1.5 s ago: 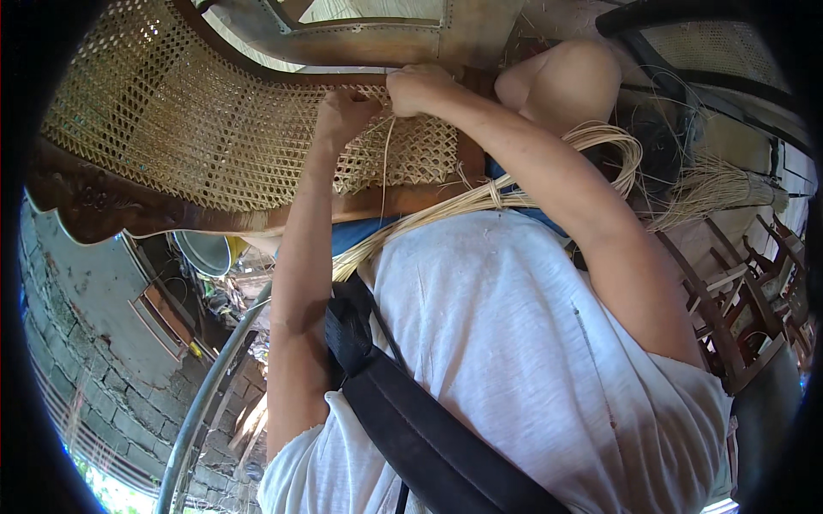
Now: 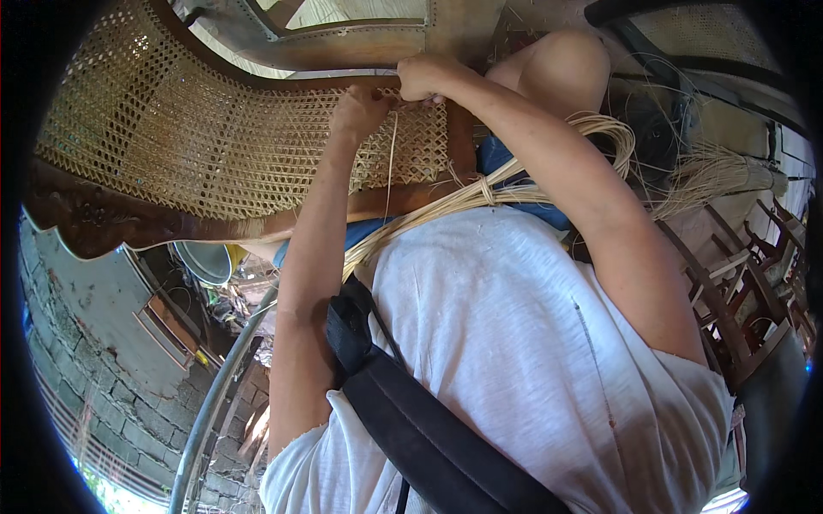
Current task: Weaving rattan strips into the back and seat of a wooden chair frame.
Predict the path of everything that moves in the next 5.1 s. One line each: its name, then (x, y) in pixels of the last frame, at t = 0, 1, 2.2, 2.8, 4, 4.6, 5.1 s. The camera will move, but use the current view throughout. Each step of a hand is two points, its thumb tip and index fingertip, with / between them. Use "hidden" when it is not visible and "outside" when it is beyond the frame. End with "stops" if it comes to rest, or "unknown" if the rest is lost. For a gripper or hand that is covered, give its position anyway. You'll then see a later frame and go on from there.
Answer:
thin rattan strip: (392, 141) (394, 138) (396, 143) (392, 144) (394, 141) (397, 135) (298, 130)
left hand: (394, 101)/(381, 99) (396, 88)/(394, 85) (405, 82)/(407, 85) (403, 90)/(398, 89) (415, 87)/(405, 88) (371, 111)/(363, 108) (137, 177)/(148, 173)
right hand: (413, 95)/(416, 93) (429, 89)/(427, 83) (439, 79)/(434, 69) (427, 91)/(432, 89) (433, 87)/(439, 85) (441, 75)/(461, 69) (406, 98)/(408, 93)

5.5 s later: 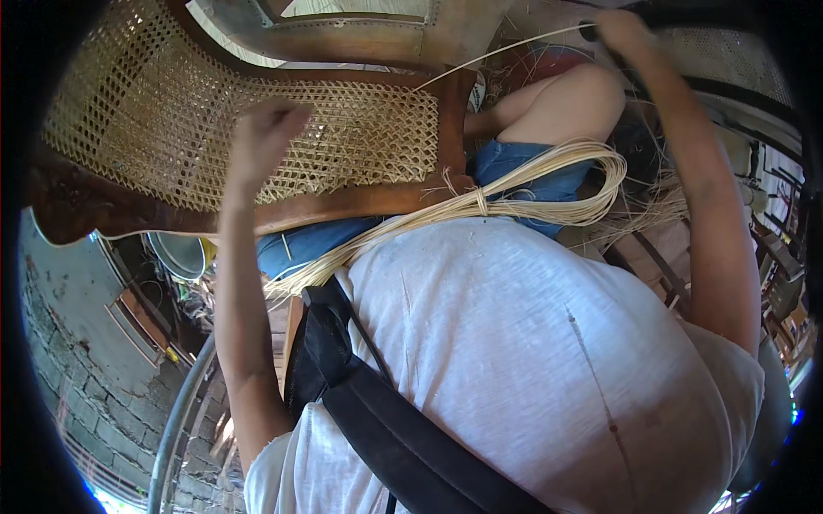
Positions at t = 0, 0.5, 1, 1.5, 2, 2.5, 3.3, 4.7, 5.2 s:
thin rattan strip: (502, 50) (416, 68) (463, 71) (450, 63) (472, 65) (494, 67) (489, 62) hidden (451, 59)
small curved metal blade: (421, 76) (433, 73) (443, 85) (458, 106) (489, 152) (371, 7) (461, 54) hidden hidden
yellow-handled snips: hidden hidden hidden (514, 222) (514, 222) (550, 257) (499, 110) (443, 98) (427, 99)
left hand: (314, 105)/(308, 106) (366, 121)/(347, 121) (352, 120)/(348, 119) (386, 94)/(394, 82) (522, 182)/(527, 195) (388, 35)/(399, 31) (453, 83)/(453, 75) (468, 85)/(472, 80) (415, 85)/(414, 80)
right hand: (614, 35)/(607, 25) (433, 87)/(435, 77) (505, 52)/(501, 49) outside (574, 239)/(578, 221) (576, 288)/(546, 250) (480, 114)/(482, 107) (472, 114)/(474, 115) (423, 103)/(422, 103)

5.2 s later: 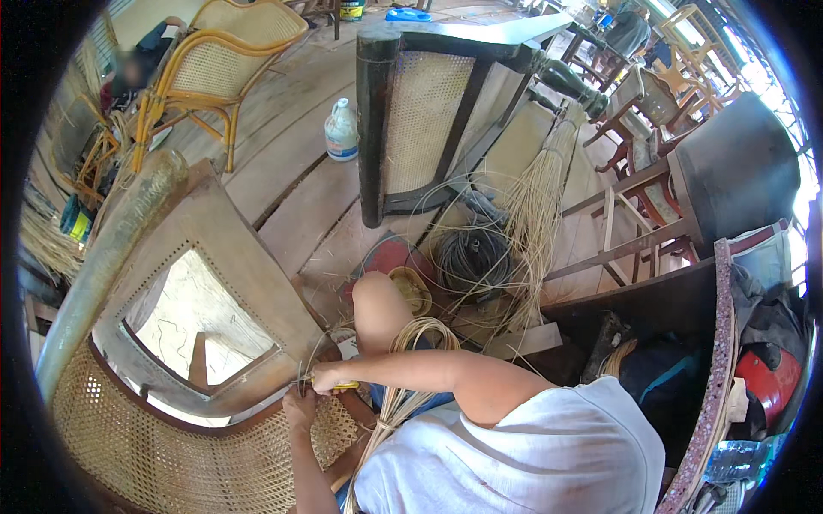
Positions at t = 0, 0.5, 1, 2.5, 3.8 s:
yellow-handled snips: (329, 385) (330, 381) hidden (346, 355) (344, 355)
left hand: (309, 390)/(307, 387) (313, 384)/(307, 379) (308, 367)/(311, 374) (315, 383)/(308, 394) (311, 375)/(307, 390)
right hand: (324, 394)/(325, 395) (324, 389)/(324, 388) (347, 375)/(349, 372) (348, 373)/(344, 364) (346, 375)/(343, 365)

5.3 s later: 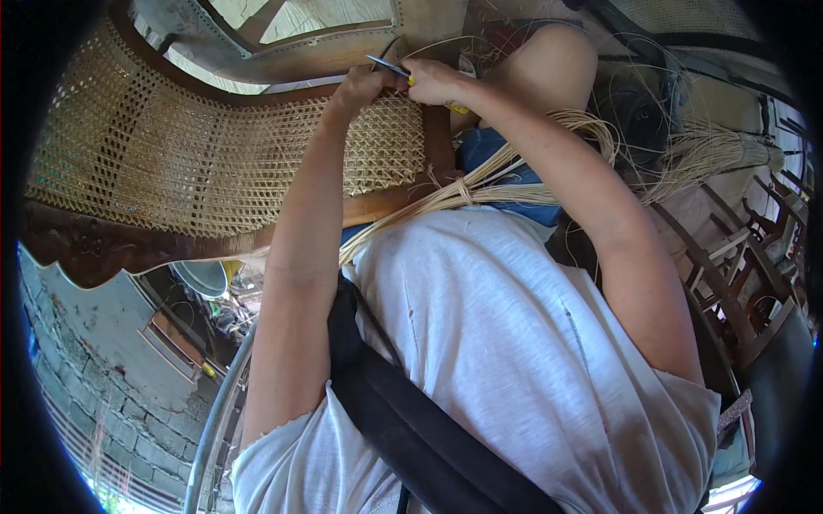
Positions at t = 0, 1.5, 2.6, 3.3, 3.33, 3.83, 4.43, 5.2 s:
thin rattan strip: (435, 45) hidden (428, 75) (428, 82) (427, 82) (426, 79) (420, 78) (393, 67)
small curved metal blade: (386, 50) (368, 73) (389, 83) (402, 84) (402, 84) (388, 71) (388, 67) (357, 74)
yellow-handled snips: (413, 80) (420, 81) (481, 58) (478, 63) (478, 63) (477, 64) (475, 67) (488, 87)
left hand: (395, 74)/(400, 77) (378, 78)/(380, 80) (392, 94)/(385, 85) (394, 96)/(394, 83) (393, 93)/(393, 81) (389, 88)/(384, 94) (391, 90)/(382, 94) (357, 92)/(357, 93)
right hand: (411, 88)/(403, 80) (424, 91)/(415, 79) (448, 43)/(445, 31) (440, 48)/(440, 35) (440, 47)/(440, 35) (440, 44)/(441, 37) (439, 42)/(439, 39) (442, 67)/(447, 77)

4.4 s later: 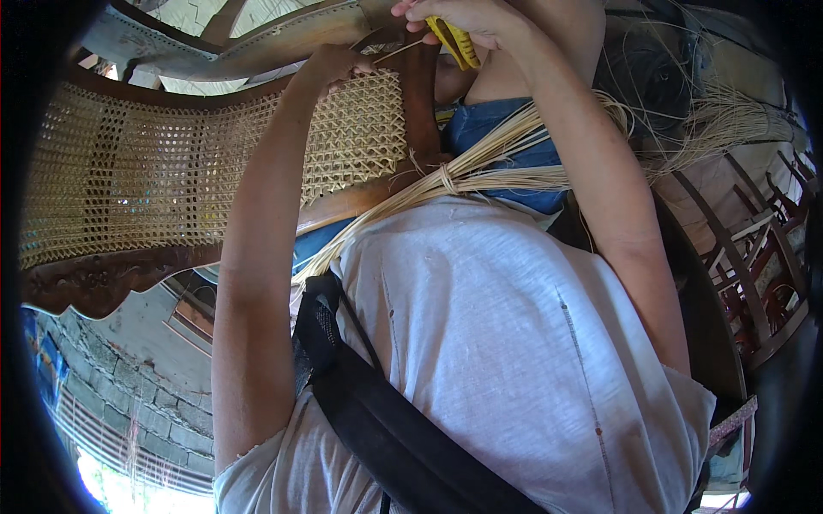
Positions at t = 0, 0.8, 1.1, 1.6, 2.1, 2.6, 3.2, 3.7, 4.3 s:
thin rattan strip: (399, 50) (365, 43) (268, 106) (273, 213) (220, 236) (216, 291) (233, 197) (263, 215) (266, 212)
small curved metal blade: (365, 41) (326, 58) (232, 147) (329, 214) (324, 263) (277, 325) outside (276, 163) (292, 198)
yellow-handled snips: (449, 36) (453, 62) (486, 194) (516, 215) stops
left hand: (372, 65)/(362, 71) (328, 76)/(330, 77) (259, 162)/(260, 163) (349, 236)/(341, 223) (313, 291)/(311, 287) (263, 342)/(252, 309) (212, 322)/(215, 320) (250, 232)/(242, 212) (284, 229)/(286, 218)
right hand: (410, 10)/(409, 6) (396, 47)/(411, 55) (483, 231)/(482, 197) (321, 242)/(321, 222) (303, 280)/(309, 257) (273, 336)/(267, 329) outside (260, 184)/(269, 182) (300, 187)/(301, 183)

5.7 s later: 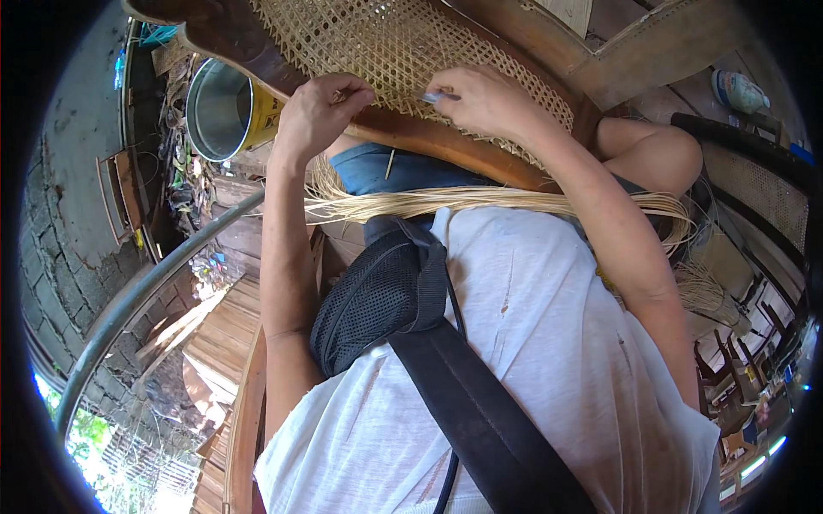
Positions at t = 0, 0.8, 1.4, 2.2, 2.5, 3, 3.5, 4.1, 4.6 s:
thin rattan strip: (392, 100) (391, 98) (400, 99) (401, 101) (399, 94) (389, 107) (472, 59) (450, 66) (466, 55)
small curved metal blade: (435, 96) (413, 104) (415, 106) (414, 107) (416, 98) (410, 87) (505, 18) (516, 21) (511, 15)
left hand: (364, 97)/(363, 90) (370, 89)/(369, 91) (385, 92)/(375, 96) (395, 100)/(387, 93) (385, 103)/(384, 97) (377, 111)/(366, 110) (446, 64)/(449, 65) (387, 100)/(375, 97) (454, 59)/(456, 65)
right hand: (440, 98)/(438, 89) (427, 92)/(425, 90) (431, 101)/(430, 98) (437, 104)/(435, 102) (444, 98)/(434, 90) (415, 102)/(428, 99) (498, 44)/(508, 46) (503, 45)/(511, 52) (491, 34)/(511, 42)

